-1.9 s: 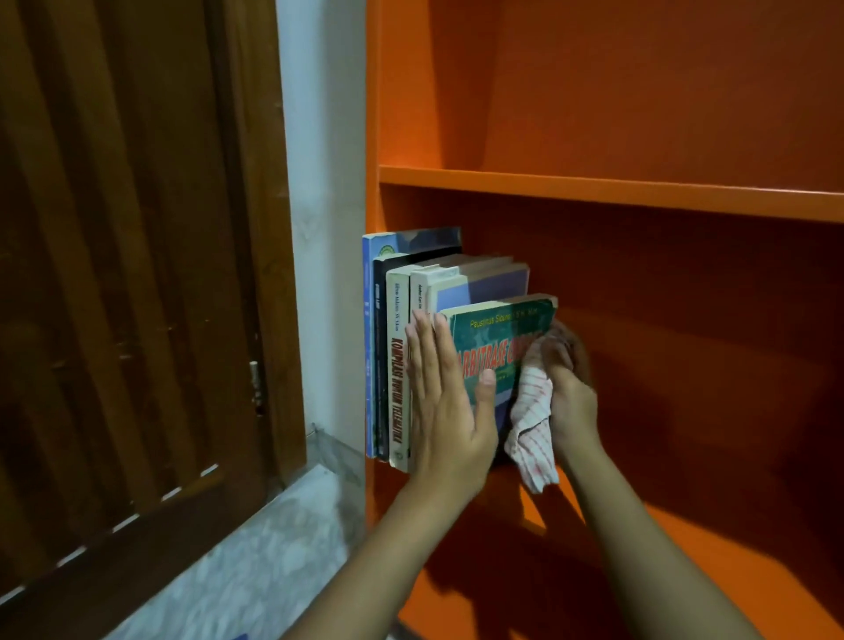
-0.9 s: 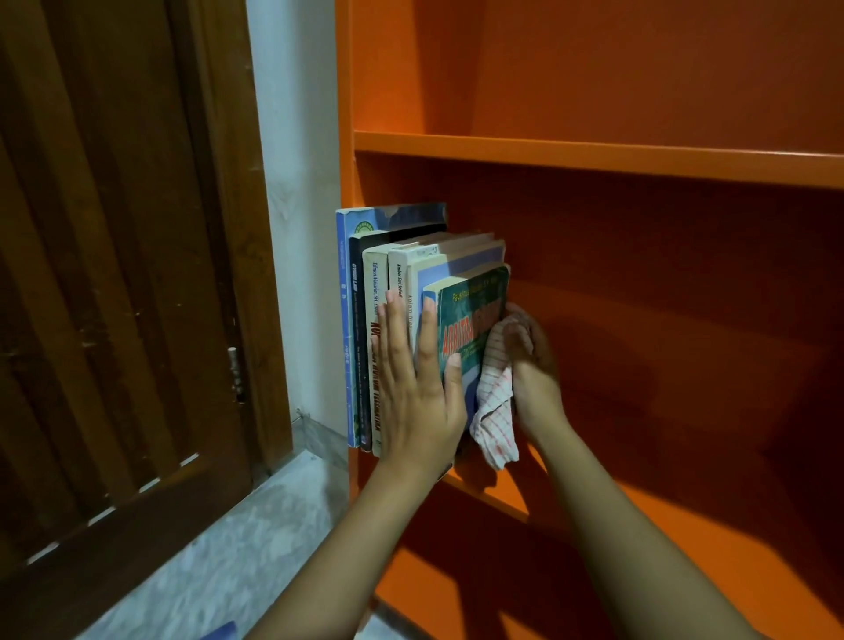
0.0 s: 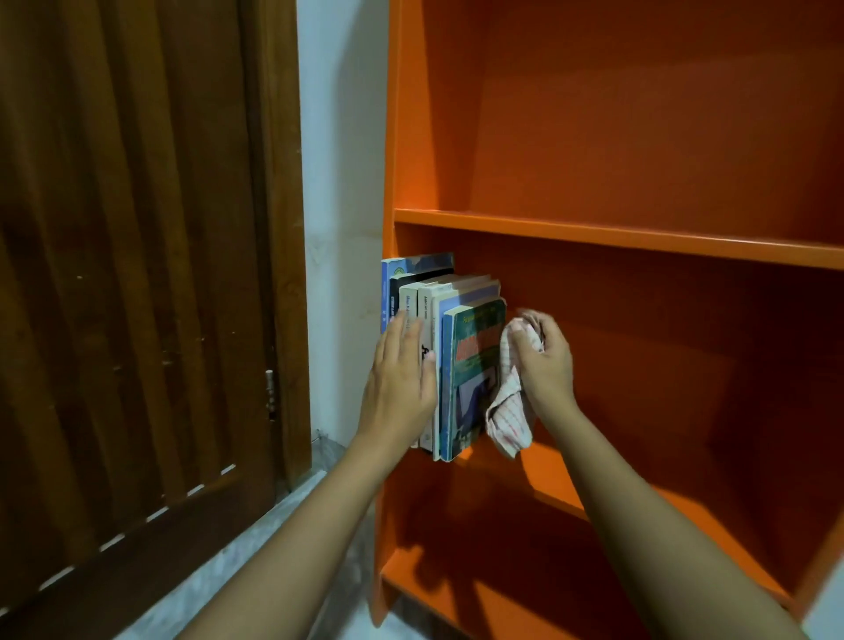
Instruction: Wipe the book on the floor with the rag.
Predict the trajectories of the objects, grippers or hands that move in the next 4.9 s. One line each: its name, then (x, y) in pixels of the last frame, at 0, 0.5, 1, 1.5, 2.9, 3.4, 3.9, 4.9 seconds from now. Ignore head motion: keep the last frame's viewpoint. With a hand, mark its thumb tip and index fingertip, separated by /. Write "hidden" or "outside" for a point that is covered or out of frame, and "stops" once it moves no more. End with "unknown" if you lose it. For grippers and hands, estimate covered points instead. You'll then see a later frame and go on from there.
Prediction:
white and pink checked rag: (510, 389) (323, 507) outside outside (274, 550) (233, 525) (273, 426) (243, 537)
blue paperback book with yellow sun: outside outside outside outside (206, 544) (230, 489) (226, 459) (191, 448)
left hand: (431, 350)/(419, 312) (258, 460)/(256, 439) outside outside (164, 541)/(148, 512) (192, 488)/(181, 449) (191, 459)/(184, 419) (142, 463)/(129, 442)
right hand: (516, 322)/(516, 311) (300, 437)/(297, 425) outside outside (274, 488)/(271, 497) (229, 459)/(239, 421) (271, 360)/(273, 337) (223, 506)/(212, 480)

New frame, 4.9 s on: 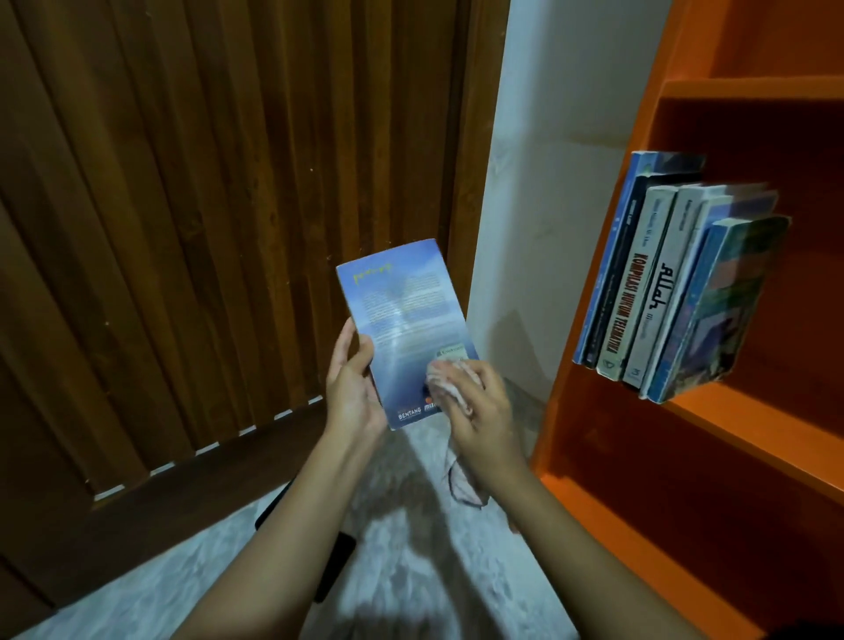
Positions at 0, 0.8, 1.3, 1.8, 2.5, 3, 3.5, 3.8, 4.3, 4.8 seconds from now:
white and pink checked rag: (456, 420) (500, 440) (472, 441) (501, 408) (490, 380) (479, 406) (457, 471) (544, 426) (802, 411) (753, 363)
blue paperback book with yellow sun: (409, 333) (447, 360) (438, 348) (439, 372) (461, 405) (461, 376) (422, 349) (493, 369) (780, 351) (759, 306)
left hand: (374, 337)/(360, 318) (402, 355)/(392, 327) (461, 340)/(414, 301) (385, 312)/(373, 285) (422, 333)/(413, 297) (417, 311)/(407, 284) (358, 312)/(345, 295) (437, 299)/(430, 268) (782, 301)/(736, 237) (765, 288)/(715, 232)
right hand: (439, 388)/(432, 363) (476, 380)/(497, 340) (465, 428)/(473, 361) (503, 330)/(534, 293) (498, 303)/(504, 289) (481, 327)/(488, 310) (446, 390)/(447, 372) (548, 345)/(541, 336) (837, 312)/(831, 287) (783, 288)/(783, 279)

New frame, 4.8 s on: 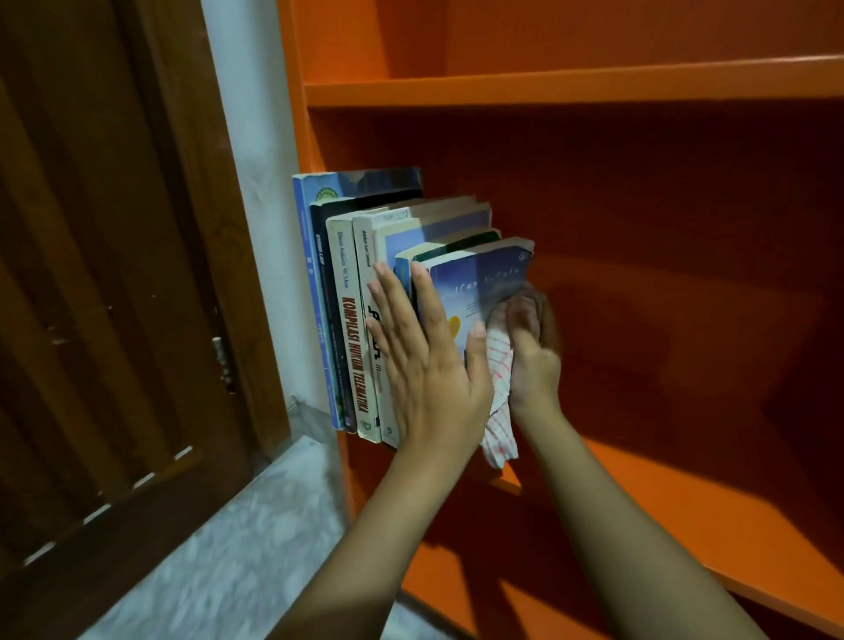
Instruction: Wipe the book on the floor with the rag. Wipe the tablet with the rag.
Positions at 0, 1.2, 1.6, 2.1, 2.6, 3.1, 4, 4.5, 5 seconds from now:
white and pink checked rag: (500, 389) (523, 401) (321, 415) (173, 594) outside (180, 610) (189, 526) (229, 528) (219, 537)
left hand: (475, 318)/(404, 266) (421, 324)/(379, 259) (200, 362)/(192, 315) (42, 589)/(30, 563) outside (21, 611)/(32, 573) outside outside outside
right hand: (508, 304)/(507, 295) (518, 305)/(522, 290) (272, 299)/(275, 271) (136, 527)/(136, 512) (154, 604)/(166, 600) (170, 556)/(161, 560) (193, 472)/(187, 440) (197, 478)/(175, 458) (226, 519)/(186, 492)

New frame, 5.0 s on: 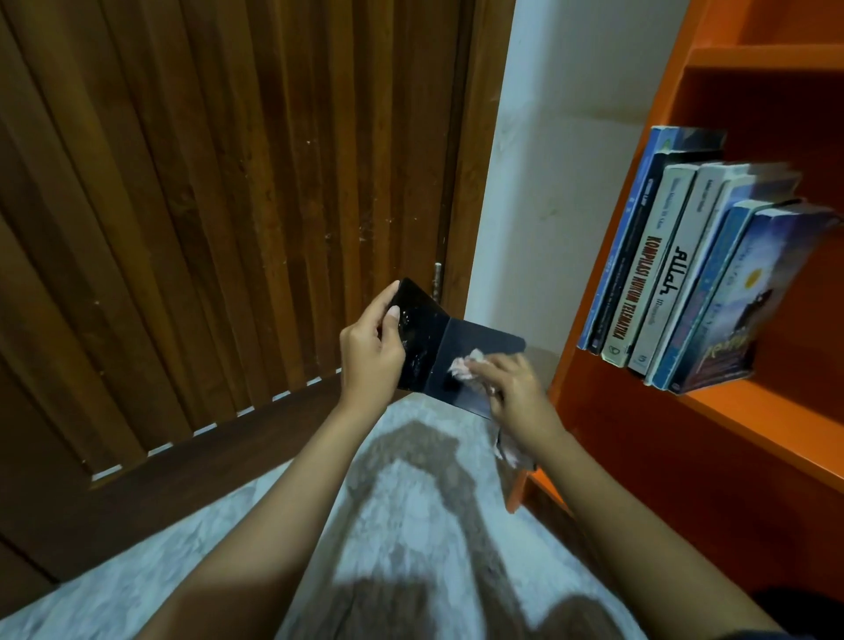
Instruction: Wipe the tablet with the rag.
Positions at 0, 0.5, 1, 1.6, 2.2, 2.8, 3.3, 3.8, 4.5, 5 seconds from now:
white and pink checked rag: (485, 396) (492, 402) (474, 355) (438, 414) (459, 363) (422, 343) (410, 382) (462, 373) (408, 398) (413, 401)
black L-shaped folding tablet: (446, 354) (452, 363) (490, 337) (453, 328) (469, 333) (469, 332) (460, 334) (476, 353) (455, 361) (463, 389)
left hand: (394, 309)/(394, 280) (389, 330)/(384, 302) (415, 304)/(410, 273) (392, 305)/(382, 275) (391, 318)/(383, 290) (394, 308)/(393, 282) (367, 320)/(368, 297) (390, 330)/(389, 307) (375, 346)/(374, 325) (383, 359)/(387, 336)
right hand: (492, 386)/(467, 359) (492, 357)/(487, 341) (489, 312)/(489, 297) (447, 383)/(439, 374) (485, 327)/(487, 311) (434, 309)/(436, 283) (413, 372)/(401, 353) (482, 334)/(479, 315) (399, 398)/(392, 366) (398, 406)/(410, 359)

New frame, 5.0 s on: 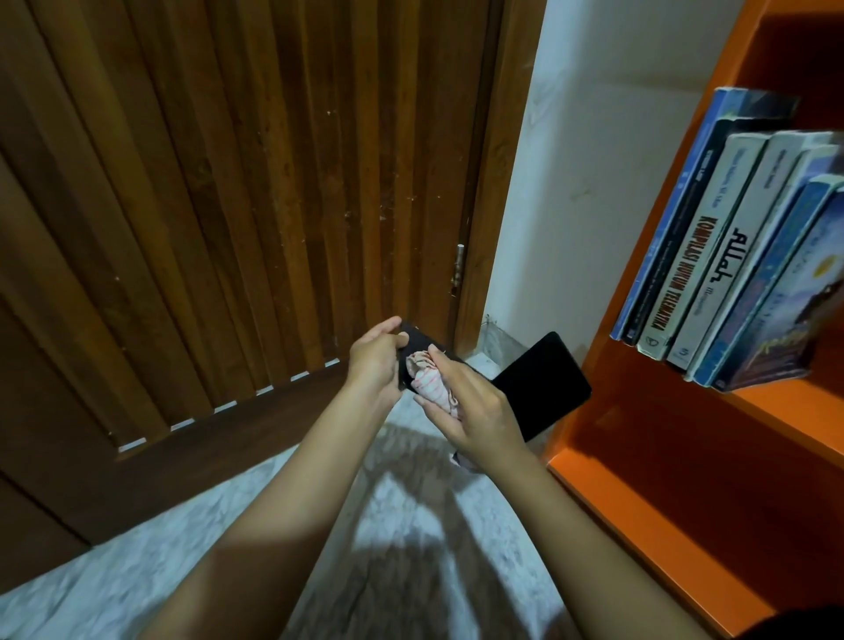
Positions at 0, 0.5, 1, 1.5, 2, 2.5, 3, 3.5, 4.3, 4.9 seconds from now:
white and pink checked rag: (433, 389) (489, 394) (514, 386) (460, 341) (500, 351) (472, 345) (444, 392) (465, 423) (468, 388) (502, 367)
black L-shaped folding tablet: (491, 383) (447, 403) (450, 390) (456, 385) (468, 379) (463, 349) (436, 316) (422, 322) (441, 366) (447, 362)
left hand: (402, 344)/(406, 320) (438, 333)/(435, 328) (414, 348)/(410, 312) (448, 339)/(439, 301) (447, 337)/(438, 300) (438, 313)/(429, 279) (391, 295)/(375, 263) (380, 296)/(371, 269) (421, 329)/(444, 311) (397, 321)/(428, 308)
right hand: (416, 394)/(430, 345) (488, 347)/(487, 336) (511, 338)/(504, 331) (462, 300)/(470, 267) (512, 312)/(518, 279) (476, 348)/(474, 315) (445, 404)/(430, 370) (462, 375)/(476, 340) (469, 338)/(470, 307) (498, 328)/(495, 302)

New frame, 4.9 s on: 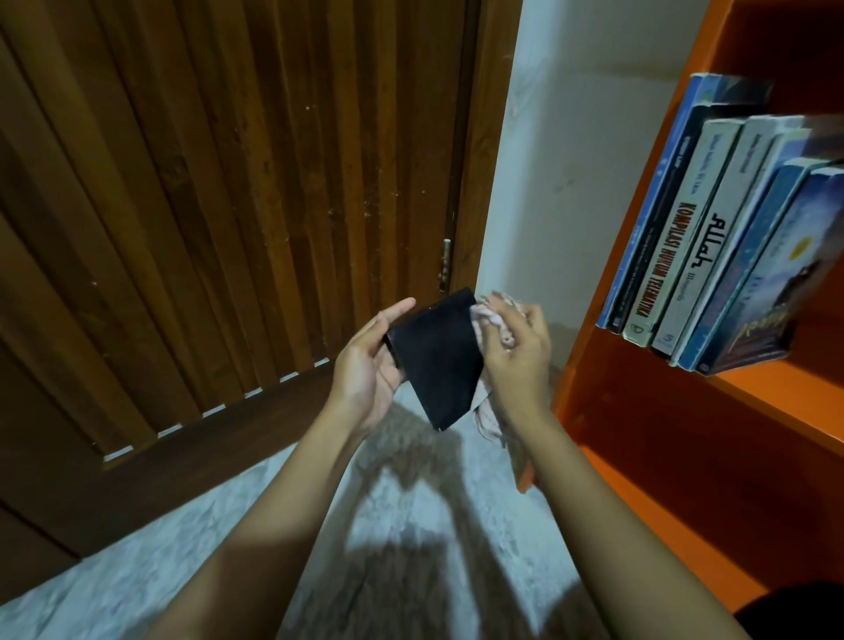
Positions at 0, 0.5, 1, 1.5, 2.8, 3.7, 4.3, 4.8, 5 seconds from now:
white and pink checked rag: (491, 359) (479, 363) (450, 377) (418, 369) (480, 359) (453, 285) (481, 265) (512, 330) (510, 334)
black L-shaped folding tablet: (435, 356) (434, 354) (421, 364) (435, 359) (437, 363) (424, 334) (431, 332) (443, 339) (443, 348)
left hand: (384, 317)/(415, 302) (405, 323)/(431, 310) (396, 325)/(423, 317) (382, 325)/(414, 318) (404, 333)/(424, 319) (418, 321)/(438, 304) (414, 312)/(442, 294) (398, 318)/(419, 300) (393, 324)/(413, 309)
right hand: (485, 320)/(482, 295) (467, 306)/(462, 290) (429, 338)/(418, 317) (406, 373)/(387, 349) (494, 322)/(501, 286) (437, 304)/(440, 263) (465, 278)/(463, 244) (518, 320)/(520, 291) (518, 320)/(524, 287)

